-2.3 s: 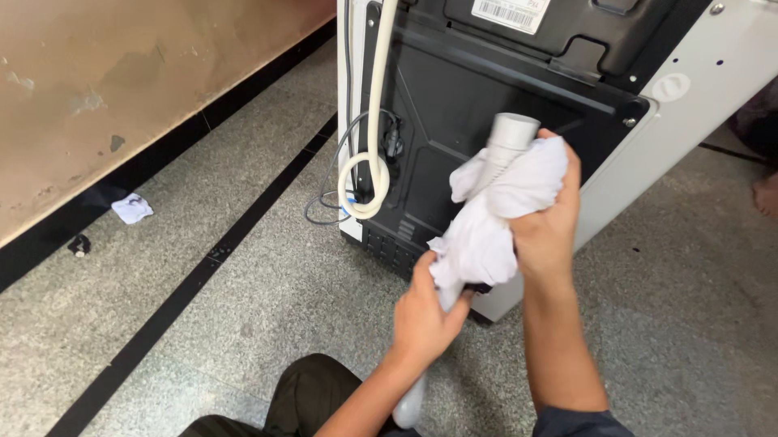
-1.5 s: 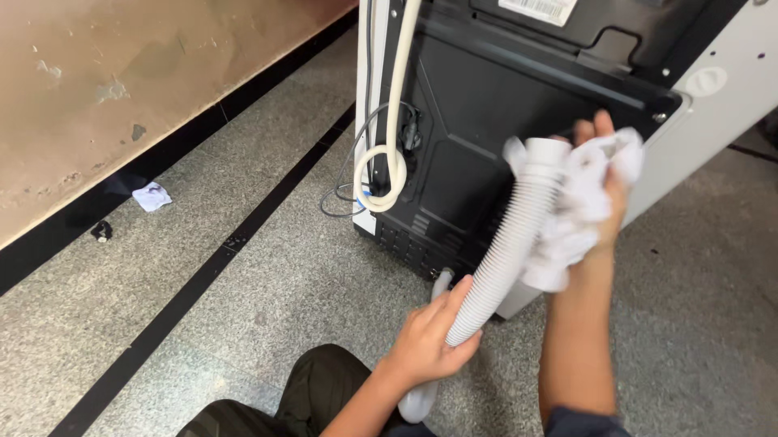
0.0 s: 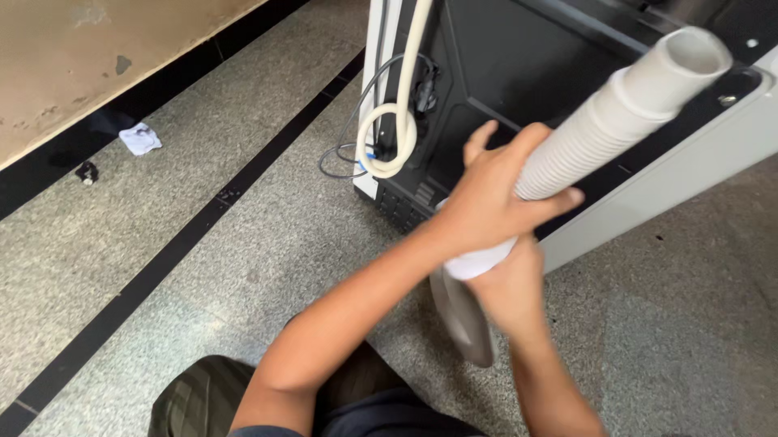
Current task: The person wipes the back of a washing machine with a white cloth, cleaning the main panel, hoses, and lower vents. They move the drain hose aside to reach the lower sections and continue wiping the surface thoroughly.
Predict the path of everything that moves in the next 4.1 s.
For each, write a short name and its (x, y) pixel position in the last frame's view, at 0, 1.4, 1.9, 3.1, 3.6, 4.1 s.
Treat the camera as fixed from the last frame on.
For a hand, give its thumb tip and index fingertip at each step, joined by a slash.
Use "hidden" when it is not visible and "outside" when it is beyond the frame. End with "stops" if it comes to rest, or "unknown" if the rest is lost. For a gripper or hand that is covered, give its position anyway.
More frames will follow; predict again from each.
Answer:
large white cleaning cloth: (477, 261) (448, 300) (528, 321) (650, 353) stops
grey corrugated drain hose: (553, 164) (713, 156) (709, 158) (719, 168) (733, 182) (746, 179)
left hand: (584, 202)/(564, 148) (664, 231)/(633, 186) (658, 213)/(633, 180) (678, 216)/(650, 185) (699, 236)/(669, 209) (700, 232)/(671, 203)
right hand: (457, 256)/(475, 223) (449, 288)/(448, 271) (533, 319)/(536, 300) (686, 367)/(695, 331) (680, 366)/(678, 338) (686, 370)/(685, 342)

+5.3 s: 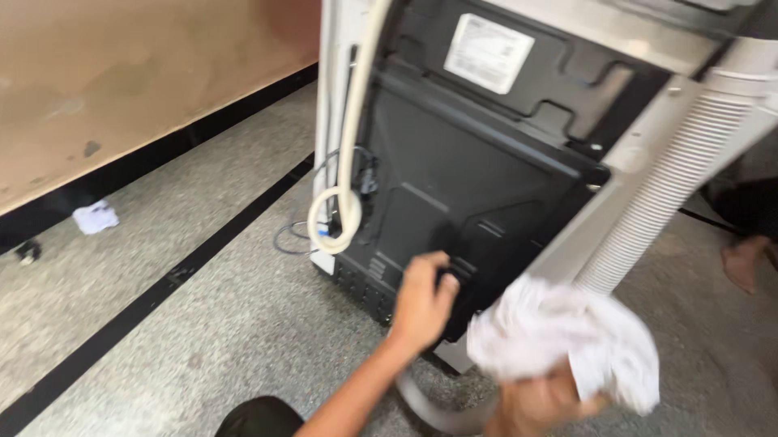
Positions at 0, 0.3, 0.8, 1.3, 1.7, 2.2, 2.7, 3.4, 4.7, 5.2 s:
large white cleaning cloth: (565, 334) (461, 3) (342, 117) (348, 253) (362, 286) (368, 256) (355, 310) (386, 340) (303, 116) (312, 167)
cream inlet hose with blue ends: (349, 134) (349, 134) (371, 86) (354, 154) (355, 159) (340, 166) (342, 161) (354, 143) (286, 107) (286, 107)
grey power cord: (289, 234) (289, 234) (289, 234) (289, 234) (289, 234) (289, 234) (289, 234) (324, 202) (290, 251) (309, 259)
left hand: (453, 279)/(444, 255) (361, 193)/(317, 159) (350, 220)/(336, 191) (342, 238)/(334, 204) (351, 235)/(338, 225) (356, 255)/(351, 231) (358, 265)/(362, 237) (329, 224)/(293, 196) (280, 275)/(278, 268) (288, 283)/(290, 273)
right hand: (493, 312)/(515, 269) (369, 25)/outside (332, 123)/(365, 95) (336, 264)/(338, 242) (376, 287)/(370, 278) (363, 255)/(355, 240) (371, 270)/(349, 256) (403, 310)/(388, 299) (308, 31)/(319, 31) (340, 66)/(346, 44)

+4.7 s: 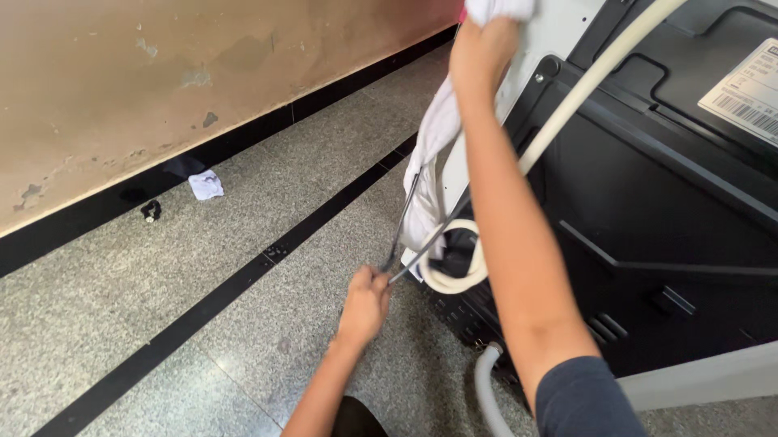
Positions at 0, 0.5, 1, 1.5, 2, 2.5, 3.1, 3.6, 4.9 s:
large white cleaning cloth: (444, 115) (450, 178) (392, 264) (531, 235) (394, 269) (427, 203) (380, 357) (430, 319) (386, 386)
grey power cord: (401, 261) (417, 270) (426, 265) (389, 292) (403, 237) (393, 279) (411, 278) (414, 300) (400, 302)
left hand: (390, 288)/(389, 279) (395, 295)/(398, 284) (393, 309)/(390, 297) (384, 300)/(381, 286) (385, 296)/(377, 284) (382, 294)/(373, 290) (373, 310)/(367, 293) (391, 338)/(400, 320) (378, 285)/(380, 295)
right hand: (478, 18)/(487, 18) (515, 65)/(530, 39) (381, 270)/(397, 245) (496, 234)/(519, 202) (395, 278)/(410, 252) (433, 211)/(467, 190) (397, 368)/(400, 344) (460, 320)/(437, 300) (384, 391)/(376, 366)

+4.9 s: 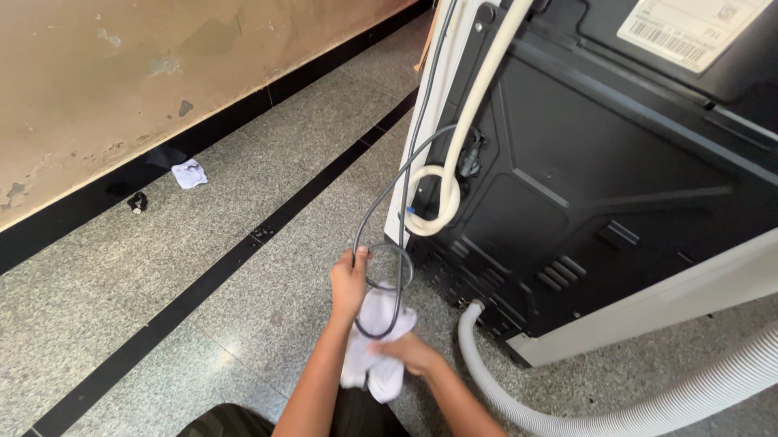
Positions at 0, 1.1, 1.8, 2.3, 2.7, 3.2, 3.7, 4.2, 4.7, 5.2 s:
large white cleaning cloth: (377, 340) (673, 5) outside outside outside outside (457, 3) outside outside outside
grey power cord: (383, 261) (377, 222) stops
left hand: (362, 248)/(366, 258) (435, 255)/(423, 222) (496, 231)/(511, 191) (566, 196)/(544, 144) (560, 185)/(550, 147) (561, 186)/(546, 141) (559, 181)/(549, 141) (559, 184)/(545, 136) (560, 181)/(546, 134) (561, 177)/(544, 131)
right hand: (374, 343)/(367, 324) (620, 30)/outside (549, 18)/outside (520, 20)/outside (508, 31)/outside outside (471, 30)/outside outside (549, 0)/outside (572, 10)/outside

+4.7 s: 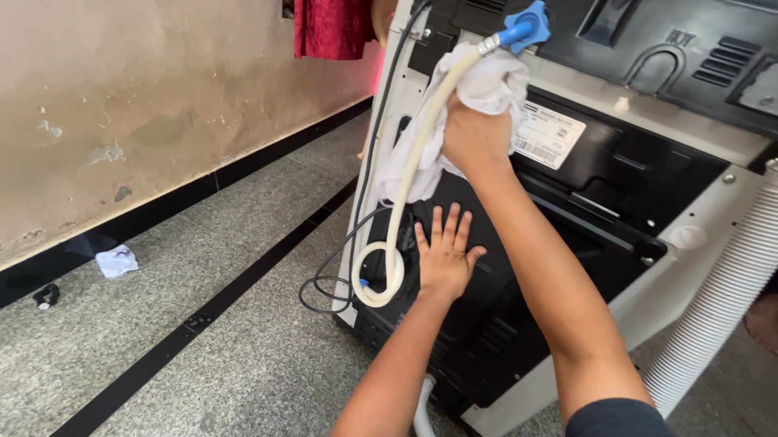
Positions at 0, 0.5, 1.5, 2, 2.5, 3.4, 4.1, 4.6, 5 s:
large white cleaning cloth: (474, 91) (494, 106) (566, 154) (633, 179) (620, 186) (486, 319) (623, 265) (537, 302) (619, 272)
left hand: (484, 250)/(468, 212) (484, 246)/(467, 210) (482, 253)/(464, 219) (478, 255)/(464, 216) (474, 254)/(465, 215) (463, 286)/(464, 261) (493, 317)/(484, 273) (470, 346)/(464, 312) (485, 297)/(465, 235)
right hand: (455, 119)/(459, 87) (471, 127)/(480, 92) (551, 168)/(579, 130) (614, 173)/(685, 153) (581, 189)/(658, 168) (503, 325)/(509, 294) (566, 264)/(634, 262) (482, 291)/(520, 266) (570, 262)/(623, 243)

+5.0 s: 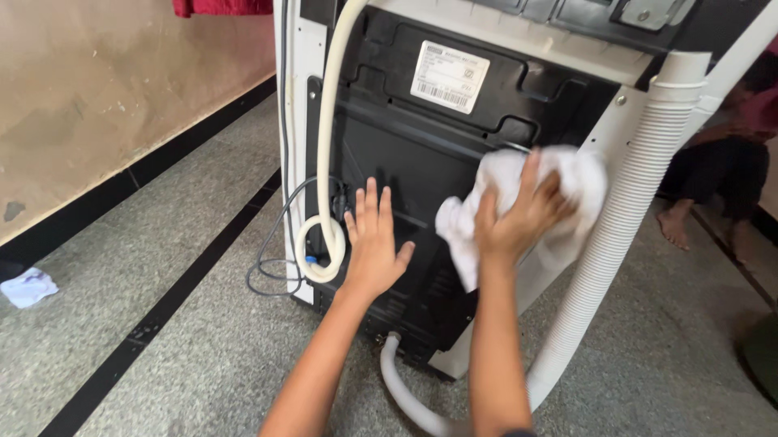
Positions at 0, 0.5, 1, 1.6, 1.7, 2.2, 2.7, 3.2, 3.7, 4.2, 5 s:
large white cleaning cloth: (529, 200) (532, 220) (510, 248) (516, 230) (524, 214) (465, 327) (476, 269) (454, 145) (467, 188) (358, 127) (370, 197)
cream inlet hose with blue ends: (325, 136) (325, 136) (325, 136) (325, 136) (325, 136) (325, 136) (325, 136) (325, 136) (325, 136) (325, 136) (292, 154)
grey power cord: (267, 269) (267, 269) (267, 269) (267, 269) (267, 269) (267, 269) (267, 269) (267, 269) (267, 269) (267, 269) (235, 268)
left hand: (414, 250)/(383, 192) (417, 258)/(389, 197) (418, 257)/(390, 200) (418, 255)/(389, 201) (419, 256)/(389, 202) (414, 254)/(387, 202) (411, 253)/(385, 203) (383, 246)/(379, 205) (383, 247)/(382, 211) (357, 257)/(350, 235) (322, 267)/(320, 262)
right hand: (487, 200)/(529, 173) (538, 208)/(593, 203) (517, 234)/(564, 218) (513, 228)/(565, 202) (522, 213)/(577, 187) (448, 313)/(490, 299) (459, 254)/(509, 241) (392, 136)/(439, 102) (422, 181)/(460, 153) (317, 133)/(318, 99) (363, 224)/(346, 187)

